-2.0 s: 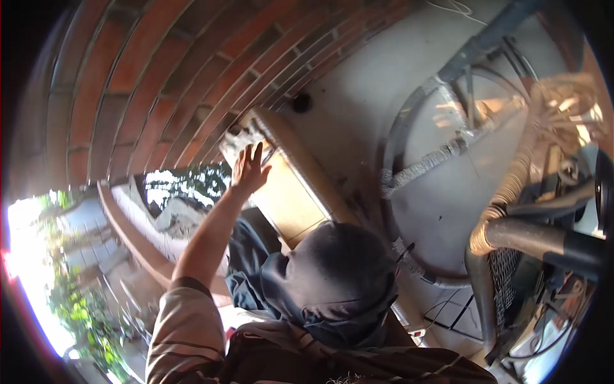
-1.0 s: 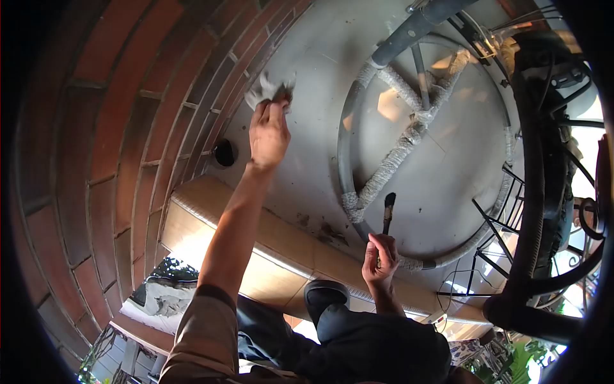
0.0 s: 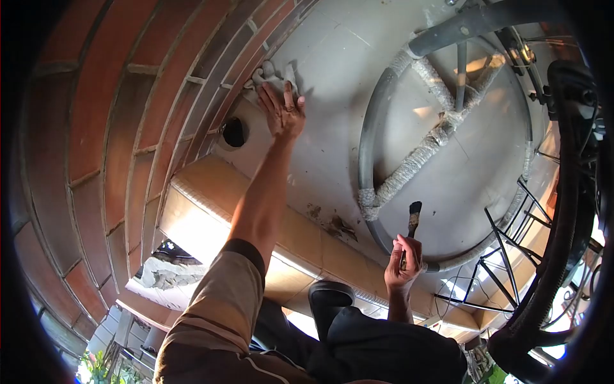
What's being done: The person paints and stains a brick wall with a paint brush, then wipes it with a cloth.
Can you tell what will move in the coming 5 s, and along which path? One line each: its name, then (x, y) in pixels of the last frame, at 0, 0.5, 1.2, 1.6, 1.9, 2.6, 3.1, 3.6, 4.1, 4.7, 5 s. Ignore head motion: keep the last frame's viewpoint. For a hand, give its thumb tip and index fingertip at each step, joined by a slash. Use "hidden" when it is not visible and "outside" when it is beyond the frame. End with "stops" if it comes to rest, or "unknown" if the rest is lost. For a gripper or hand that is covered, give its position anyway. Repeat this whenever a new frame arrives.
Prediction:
grey-white work glove used as a cloth: (272, 83) (309, 66) (266, 94) (279, 70) (319, 86) (311, 58) (350, 14) outside outside (307, 81) (302, 85)
paint brush with black bristles: (413, 225) (423, 225) (423, 223) (421, 221) (414, 189) (393, 40) (407, 40) (407, 39) (406, 40) (403, 38) (381, 50)
left hand: (302, 101)/(279, 86) (332, 93)/(312, 71) (297, 104)/(267, 94) (304, 86)/(278, 72) (330, 119)/(324, 93) (327, 89)/(319, 63) (366, 45)/(361, 23) (399, 17)/(400, 2) (395, 15)/outside (331, 106)/(313, 82) (323, 115)/(305, 91)
right hand: (398, 245)/(399, 237) (409, 240)/(411, 230) (410, 239)/(416, 230) (412, 236)/(418, 226) (396, 220)/(393, 206) (380, 69)/(373, 53) (386, 69)/(382, 46) (384, 66)/(381, 45) (384, 67)/(381, 47) (382, 66)/(378, 45) (363, 78)/(360, 58)

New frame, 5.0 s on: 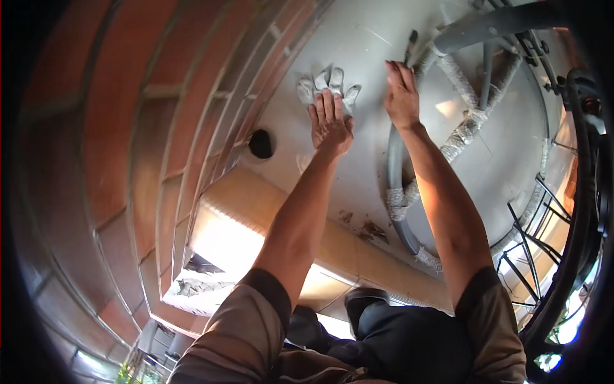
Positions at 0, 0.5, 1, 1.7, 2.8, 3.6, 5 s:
grey-white work glove used as a cloth: (327, 90) (302, 171) (305, 229) stops
paint brush with black bristles: (409, 53) (377, 146) (365, 188) (311, 205) (281, 153) (281, 139) (294, 182)
small black paint cup: (260, 144) (260, 144) (260, 144) (260, 144) (260, 144) (260, 145) (279, 186)
left hand: (351, 120)/(331, 96) (339, 182)/(313, 157) (328, 216)/(317, 210) (302, 231)/(294, 233) (297, 230)/(293, 233) stops
right hand: (392, 82)/(388, 61) (363, 174)/(364, 157) (368, 206)/(370, 193) (327, 209)/(328, 199) (270, 151)/(273, 140) (267, 141)/(274, 132) (289, 186)/(292, 180)

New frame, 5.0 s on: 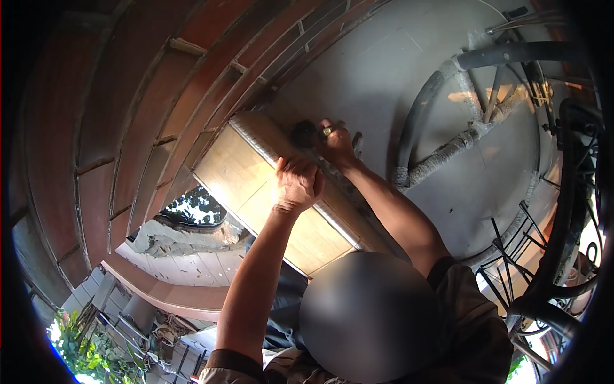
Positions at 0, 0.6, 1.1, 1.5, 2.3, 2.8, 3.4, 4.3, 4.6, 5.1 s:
paint brush with black bristles: (321, 132) (335, 140) (335, 151) (334, 153) (335, 151) (339, 148) (336, 149) (337, 149) (342, 148) (346, 143)
right hand: (316, 134)/(319, 130) (326, 136)/(328, 137) (332, 149)/(331, 145) (333, 152)/(331, 146) (332, 151)/(332, 144) (335, 149)/(335, 144) (332, 152)/(332, 146) (332, 149)/(332, 144) (336, 148)/(336, 141) (345, 140)/(343, 137)

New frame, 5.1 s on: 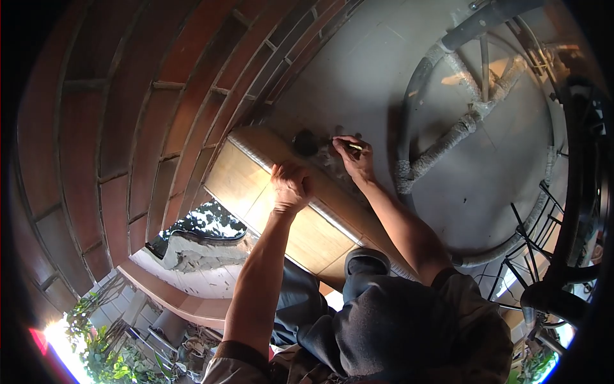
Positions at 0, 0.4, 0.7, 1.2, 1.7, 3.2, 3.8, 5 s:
grey-white work glove used as a cloth: (332, 157) (332, 157) (332, 157) (332, 157) (332, 157) (299, 109) (302, 102) (357, 161)
paint brush with black bristles: (336, 143) (331, 147) (330, 150) (333, 145) (340, 122) (382, 124) (389, 124) (350, 114)
left hand: (305, 176)/(308, 173) (304, 177)/(307, 174) (306, 177)/(305, 177) (309, 177)/(310, 173) (358, 202)/(349, 186) (330, 104)/(298, 109) (335, 103)/(304, 103) (374, 200)/(370, 197)
right hand: (335, 140)/(333, 138) (331, 151)/(329, 143) (331, 154)/(328, 146) (330, 142)/(329, 142) (370, 122)/(362, 126) (413, 128)/(402, 127) (420, 128)/(410, 127) (387, 124)/(376, 118)

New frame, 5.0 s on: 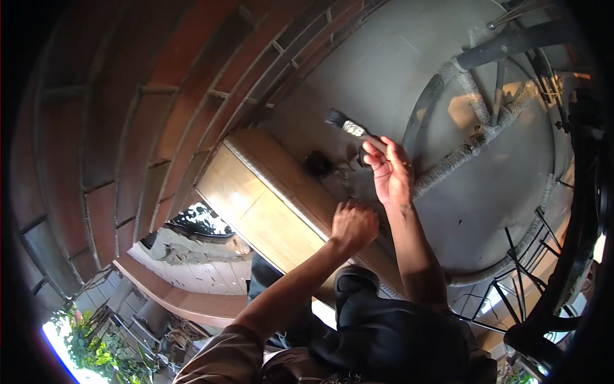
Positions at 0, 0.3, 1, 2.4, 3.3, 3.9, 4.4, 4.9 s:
paint brush with black bristles: (356, 131) (281, 117) (352, 10) outside (276, 116) (264, 131) (333, 25) outside
left hand: (371, 220)/(367, 216) (323, 215)/(321, 213) stops
right hand: (394, 146)/(383, 138) (301, 124)/(295, 112) (364, 11)/(364, 8) (396, 9)/(393, 6) (285, 114)/(282, 113) (270, 132)/(269, 130) (334, 39)/(335, 35) (392, 1)/outside

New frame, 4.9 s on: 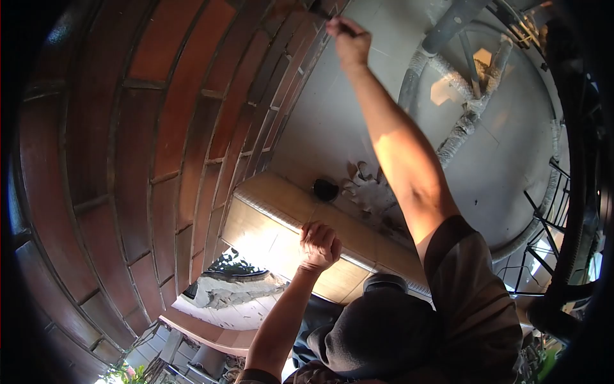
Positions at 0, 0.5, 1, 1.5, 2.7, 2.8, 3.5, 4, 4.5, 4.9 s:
paint brush with black bristles: (324, 16) (323, 52) (284, 135) (287, 138) (281, 148) (292, 113) (303, 65) (272, 166) (264, 172) (263, 172)
right hand: (336, 19)/(334, 17) (332, 52)/(330, 51) (292, 134)/(289, 135) (293, 137)/(291, 136) (284, 146)/(282, 147) (299, 115)/(298, 112) (318, 68)/(316, 67) (279, 163)/(277, 162) (271, 170)/(269, 169) (269, 173)/(267, 171)

